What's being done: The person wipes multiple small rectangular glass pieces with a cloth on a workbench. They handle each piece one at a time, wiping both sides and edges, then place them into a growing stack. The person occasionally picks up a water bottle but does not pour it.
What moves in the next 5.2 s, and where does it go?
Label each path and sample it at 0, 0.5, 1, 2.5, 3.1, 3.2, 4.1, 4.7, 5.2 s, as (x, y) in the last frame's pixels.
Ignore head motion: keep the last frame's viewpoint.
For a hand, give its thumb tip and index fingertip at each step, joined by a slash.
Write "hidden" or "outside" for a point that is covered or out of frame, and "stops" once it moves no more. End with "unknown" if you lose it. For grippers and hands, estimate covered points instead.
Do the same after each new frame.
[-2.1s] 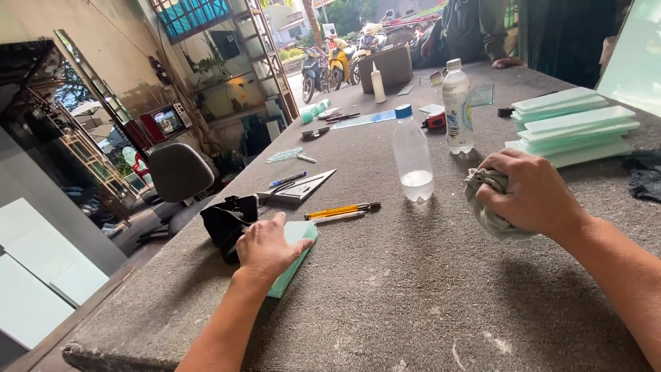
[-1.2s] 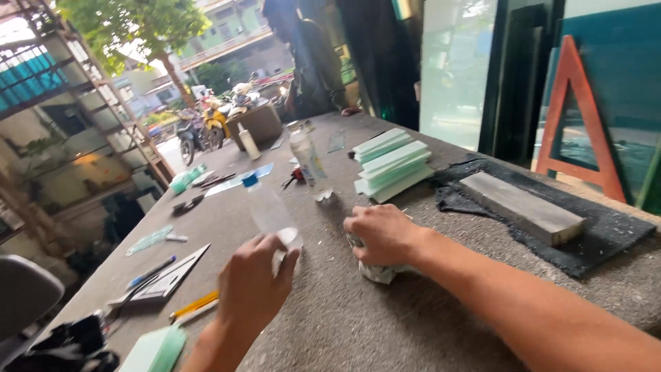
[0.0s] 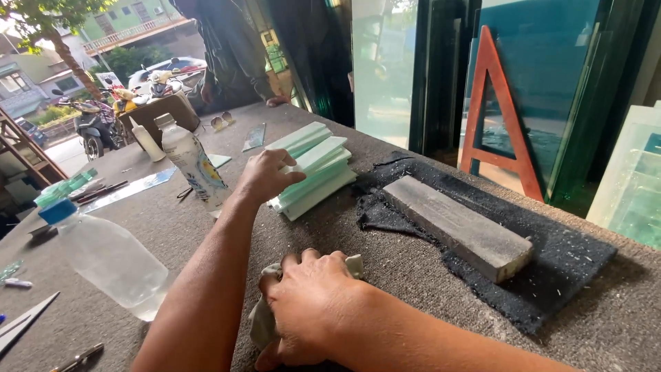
crumpled grey cloth: (284, 305) (279, 308) (323, 285) outside (229, 321) (189, 355) outside (283, 293) (233, 324)
small rectangular frosted glass piece: (318, 154) (294, 154) (205, 321) (229, 337) (220, 356) (208, 368) (210, 371) (241, 347) (242, 362)
left hand: (308, 176)/(296, 166) (279, 178)/(263, 151) (186, 362)/(159, 312) (87, 343)/(169, 338) (65, 352)/(172, 337) (51, 356)/(163, 340) (123, 341)/(170, 329) outside/(193, 332) outside/(200, 325)
right hand: outside/(271, 285) (259, 369)/(270, 290) (313, 281)/(313, 268) outside (235, 344)/(241, 335) outside outside (262, 289)/(283, 274) (231, 340)/(233, 312)

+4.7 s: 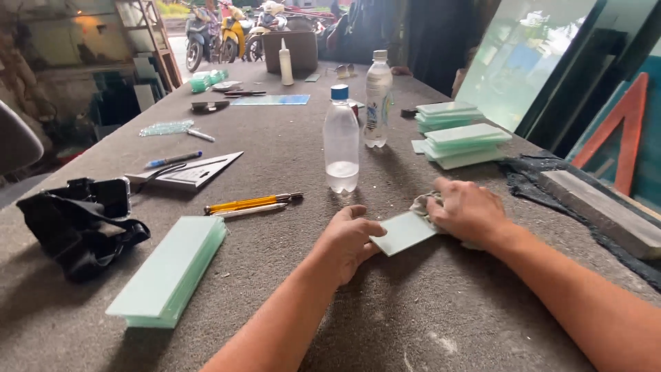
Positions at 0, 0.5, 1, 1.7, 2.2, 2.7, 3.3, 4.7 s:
crumpled grey cloth: (436, 212) (408, 213) (452, 194) (439, 202) (414, 230) (451, 223) (477, 218) (439, 230)
small rectangular frosted glass piece: (406, 230) (406, 240) (414, 226) (415, 219) (390, 224) (415, 226) (428, 223) (409, 236)
left hand: (386, 231)/(362, 211) (390, 241)/(375, 207) (383, 228)/(372, 208) (403, 225)/(398, 218) (387, 233)/(390, 234) (398, 233)/(385, 234) (396, 238)/(386, 239) (342, 189)/(375, 215)
right hand: (427, 201)/(436, 200) (407, 222)/(407, 207) (448, 172)/(450, 170) (430, 194)/(432, 169) (398, 241)/(411, 227) (434, 224)/(440, 221) (461, 221)/(473, 209) (418, 221)/(415, 214)

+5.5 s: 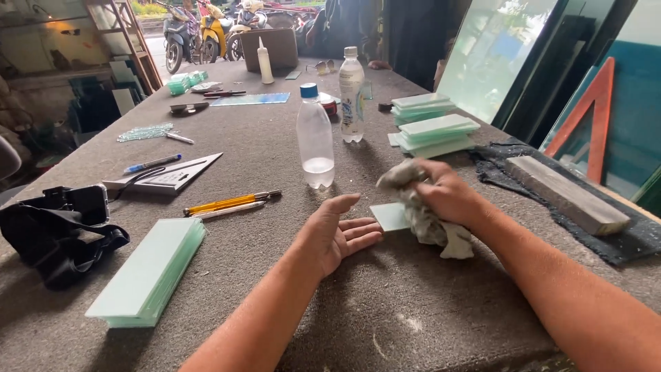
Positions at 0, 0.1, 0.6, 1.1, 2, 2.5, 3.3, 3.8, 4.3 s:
crumpled grey cloth: (426, 210) (440, 195) (409, 209) (445, 190) (391, 212) (461, 175) (390, 207) (415, 182) (363, 204)
small rectangular frosted glass piece: (401, 216) (407, 213) (406, 230) (369, 217) (361, 206) (368, 186) (362, 198) (355, 191) (342, 208)
left hand: (358, 193)/(351, 206) (374, 200)/(364, 202) (379, 224)/(364, 203) (330, 204)/(317, 197) (359, 210)/(363, 204) (338, 191)/(336, 188) (339, 171)/(345, 189) (337, 199)/(337, 200) (348, 209)/(348, 217)
right hand: (400, 187)/(385, 179) (422, 171)/(411, 149) (398, 205)/(397, 188) (431, 170)/(433, 147) (383, 212)/(382, 196) (457, 135)/(444, 127) (387, 209)/(381, 195) (402, 157)/(414, 129) (365, 201)/(347, 189)

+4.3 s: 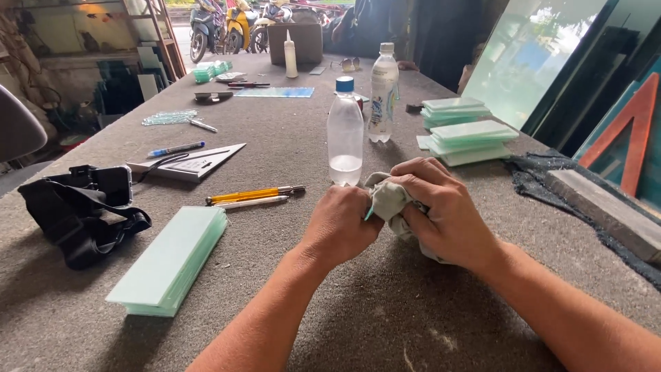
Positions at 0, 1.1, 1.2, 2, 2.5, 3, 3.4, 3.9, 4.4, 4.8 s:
crumpled grey cloth: (398, 207) (428, 216) (429, 214) (407, 218) (469, 196) (443, 233) (466, 210) (459, 199) (436, 229) (406, 224)
small rectangular frosted glass piece: (371, 209) (388, 221) (389, 219) (381, 230) (395, 188) (422, 183) (425, 199) (380, 194) (357, 206) (378, 217)
left hand: (377, 211)/(376, 219) (365, 216)/(367, 215) (363, 211)/(365, 214) (365, 198)/(368, 216) (367, 198)/(371, 193) (394, 203)/(395, 183) (415, 216)/(400, 186) (382, 196)/(406, 191) (308, 178)/(377, 189) (320, 180)/(382, 195)
right hand: (399, 204)/(382, 189) (409, 204)/(405, 203) (421, 201)/(415, 202) (412, 219)/(389, 214) (493, 172)/(476, 151) (424, 177)/(430, 203) (462, 160)/(454, 170) (477, 136)/(487, 130) (420, 216)/(416, 204) (378, 199)/(378, 195)

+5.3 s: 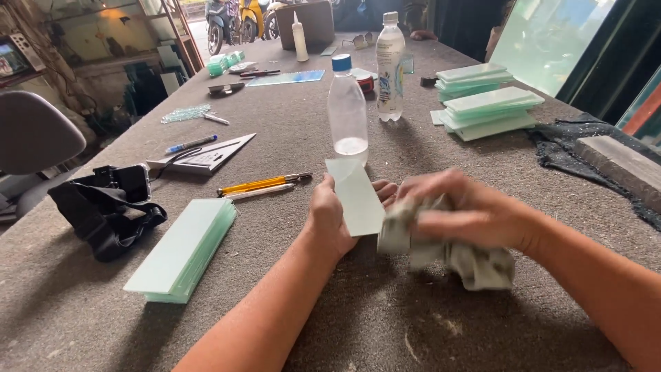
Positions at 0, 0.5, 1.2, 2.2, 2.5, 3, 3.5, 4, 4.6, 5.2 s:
crumpled grey cloth: (439, 243) (411, 208) (466, 179) (439, 206) (440, 201) (442, 193) (481, 131) (405, 189) (379, 189) (428, 169)
small rectangular frosted glass piece: (357, 196) (384, 205) (163, 183) (173, 242) stops
small rectangular frosted glass piece: (491, 99) (491, 99) (491, 99) (491, 99) (491, 99) (477, 85) (439, 175) (394, 199) (418, 186) (404, 194)
left hand: (325, 173)/(378, 176) (349, 155)/(398, 182) (186, 185)/(150, 154) (418, 125)/(403, 95) (452, 114)/(430, 81) (447, 103)/(445, 73) (410, 201)/(385, 148) (353, 176)/(362, 188) (331, 170)/(371, 190) (322, 165)/(358, 187)
right hand: (412, 222)/(401, 236) (383, 206)/(384, 191) (455, 139)/(465, 133) (458, 241)/(427, 190) (443, 178)/(440, 182) (443, 218)/(435, 208) (482, 145)/(492, 112) (423, 184)/(396, 175) (370, 203)/(354, 202) (423, 171)/(417, 170)

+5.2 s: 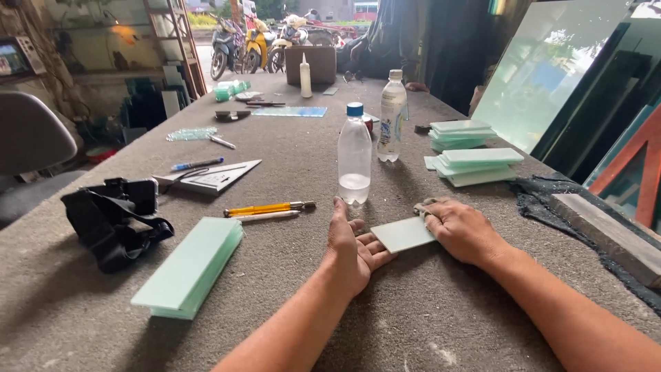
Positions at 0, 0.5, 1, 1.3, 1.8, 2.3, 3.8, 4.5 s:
crumpled grey cloth: (429, 212) (415, 211) (420, 220) (400, 236) (387, 231) (382, 233) (422, 224) (419, 218)
small rectangular frosted glass piece: (408, 234) (395, 233) (396, 230) (392, 228) (403, 227) (413, 225) (404, 227) (402, 235)
left hand: (333, 200)/(362, 223) (332, 199)/(362, 218) (331, 192)/(358, 218) (330, 190)/(352, 219) (356, 199)/(376, 218) (347, 194)/(381, 215) (403, 236)/(412, 230) (401, 235)/(406, 231)
right hand: (424, 214)/(417, 212) (407, 221)/(418, 201) (420, 220)/(420, 222) (401, 246)/(386, 244) (386, 235)/(371, 222) (379, 235)/(370, 223) (415, 223)/(426, 214) (417, 228)/(400, 222)

